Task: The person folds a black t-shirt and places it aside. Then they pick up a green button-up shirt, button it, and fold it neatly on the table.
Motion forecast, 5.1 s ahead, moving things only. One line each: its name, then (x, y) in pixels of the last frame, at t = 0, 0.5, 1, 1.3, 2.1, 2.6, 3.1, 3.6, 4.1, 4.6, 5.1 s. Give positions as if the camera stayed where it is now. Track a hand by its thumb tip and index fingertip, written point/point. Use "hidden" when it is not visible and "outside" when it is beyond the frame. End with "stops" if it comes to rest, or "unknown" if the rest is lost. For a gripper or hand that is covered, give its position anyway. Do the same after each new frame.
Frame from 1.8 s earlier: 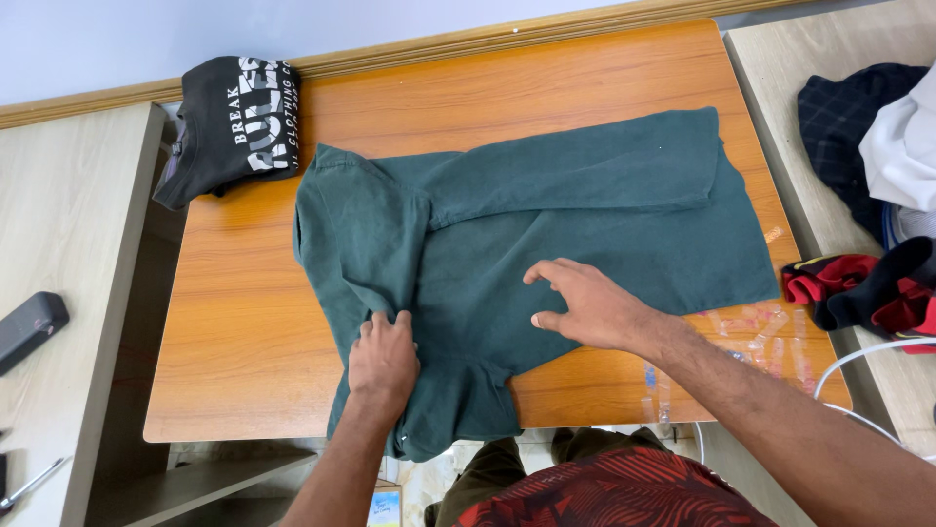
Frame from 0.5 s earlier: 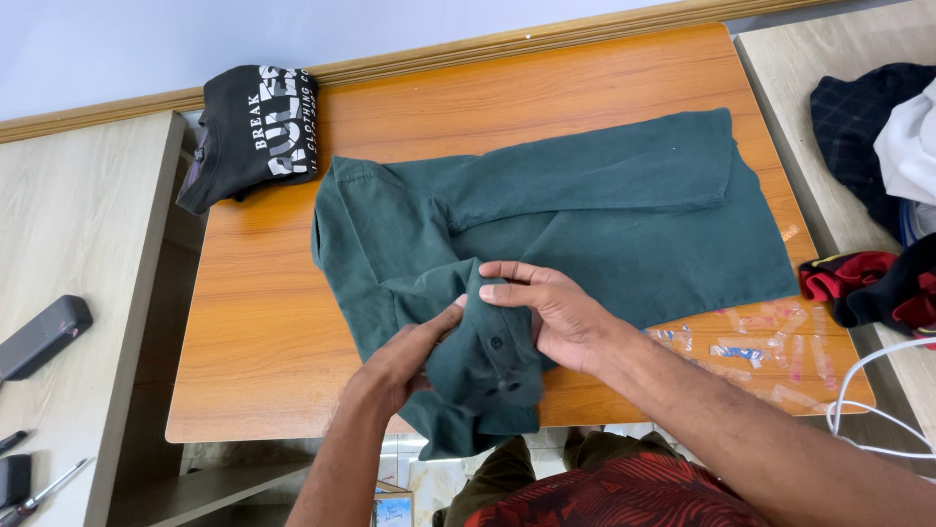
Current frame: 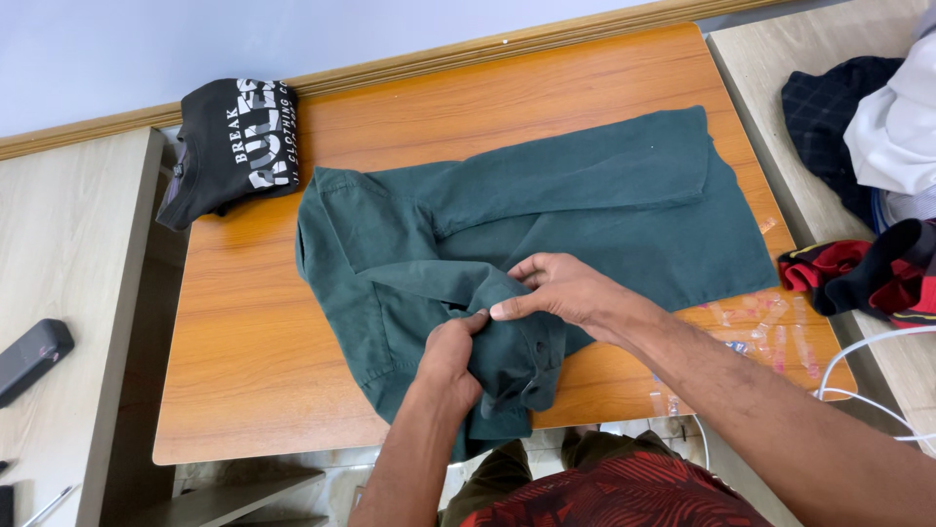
green button-up shirt: (505, 249) (501, 251) (500, 264) (501, 265) (505, 265) (504, 253) (500, 251) (500, 241) (498, 251) (501, 225) (508, 224)
left hand: (481, 309)/(494, 313) (462, 275)/(466, 272) (477, 288)/(484, 289) (488, 298)/(493, 298) (476, 316)/(471, 316) (435, 371)/(367, 382) (406, 401)/(380, 422) (433, 436)/(394, 443) (358, 365)/(351, 390) (300, 166)/(250, 126) (410, 387)/(353, 382)
right hand: (496, 313)/(505, 281) (586, 308)/(560, 297) (692, 270)/(668, 257) (719, 228)/(723, 206) (689, 264)/(708, 220) (713, 294)/(736, 262) (713, 284)/(740, 247) (718, 293)/(732, 285) (727, 284)/(736, 280) (758, 198)/(768, 181) (660, 250)/(656, 251)

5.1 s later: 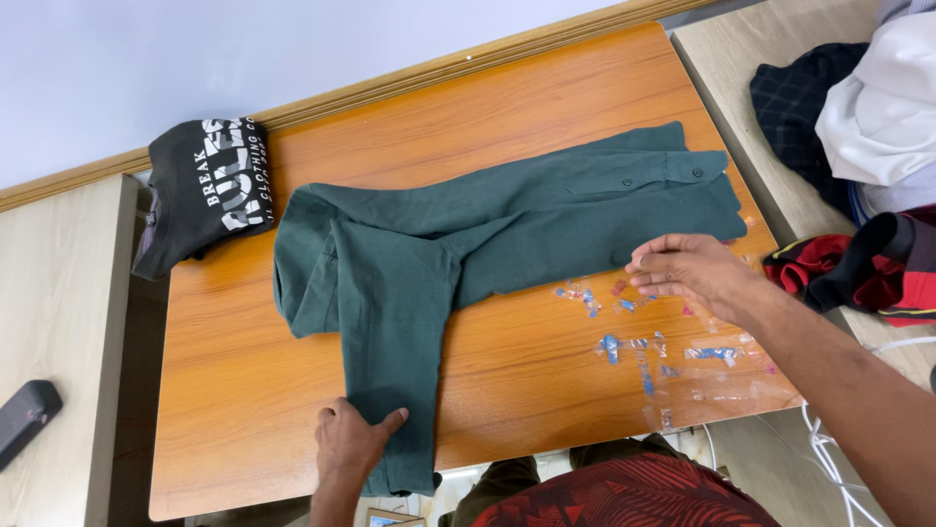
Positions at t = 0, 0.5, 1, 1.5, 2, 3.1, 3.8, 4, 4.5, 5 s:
green button-up shirt: (490, 242) (491, 248) (481, 245) (473, 249) (465, 247) (453, 254) (450, 259) (458, 258) (461, 257) (493, 274)
left hand: (404, 417)/(346, 415) (372, 303)/(387, 322) (370, 286)/(377, 282) (335, 333)/(324, 314) (319, 299)/(307, 298) (335, 310)/(326, 283) (295, 296)/(277, 259) (361, 318)/(342, 280) (373, 324)/(347, 300) (373, 311)/(358, 311)
right hand: (642, 259)/(638, 259) (509, 323)/(507, 320) (492, 342)/(481, 333) (630, 202)/(626, 215) (703, 194)/(688, 207) (703, 222)/(704, 217) (692, 253)/(707, 260) (677, 241)/(682, 252) (681, 244)/(693, 250) (741, 268)/(764, 267)

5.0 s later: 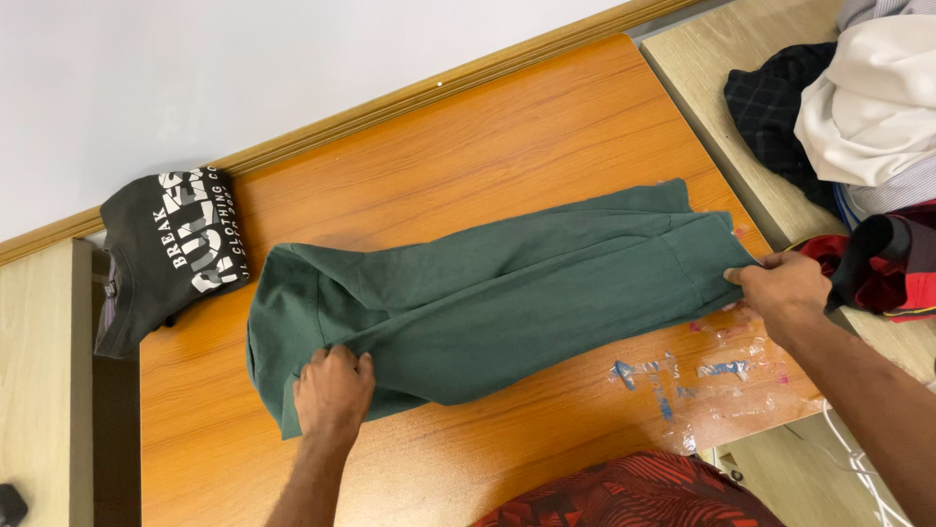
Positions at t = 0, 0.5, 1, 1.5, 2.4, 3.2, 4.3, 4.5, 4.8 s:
left hand: (365, 361)/(349, 361) (339, 268)/(315, 226) (318, 345)/(297, 331) (296, 319)/(289, 309) (448, 358)/(427, 307) (393, 398)/(348, 346) (551, 400)/(518, 322) (561, 398)/(524, 329) (569, 390)/(528, 330)
right hand: (731, 276)/(754, 273) (612, 315)/(623, 293) (619, 311)/(633, 294) (607, 282)/(624, 240) (560, 333)/(543, 260) (704, 276)/(746, 220) (675, 265)/(684, 246) (682, 272)/(693, 249) (682, 263)/(678, 266)

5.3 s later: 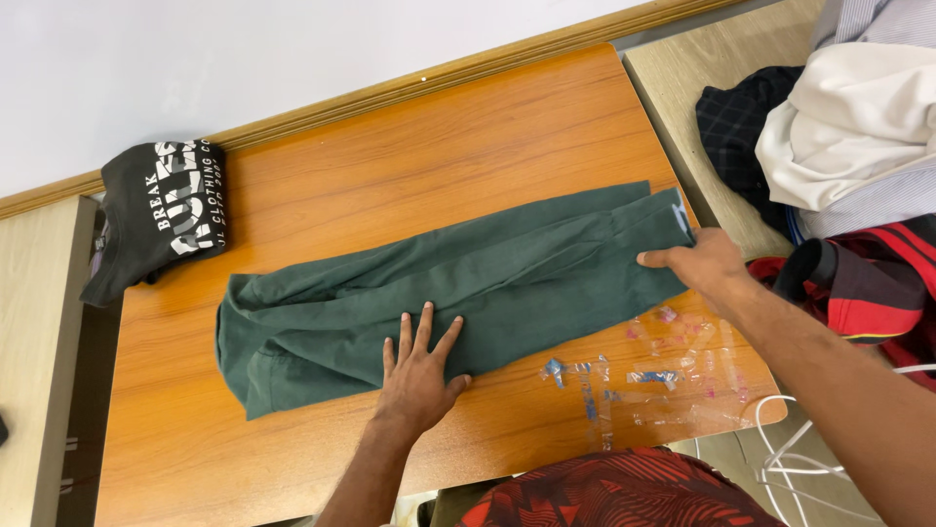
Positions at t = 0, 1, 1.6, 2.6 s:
left hand: (469, 382)/(458, 318) (442, 386)/(444, 327) (443, 376)/(445, 325) (374, 336)/(354, 298)
right hand: (647, 262)/(661, 252) (557, 303)/(565, 287) (528, 299)/(548, 239) (576, 280)/(636, 235)

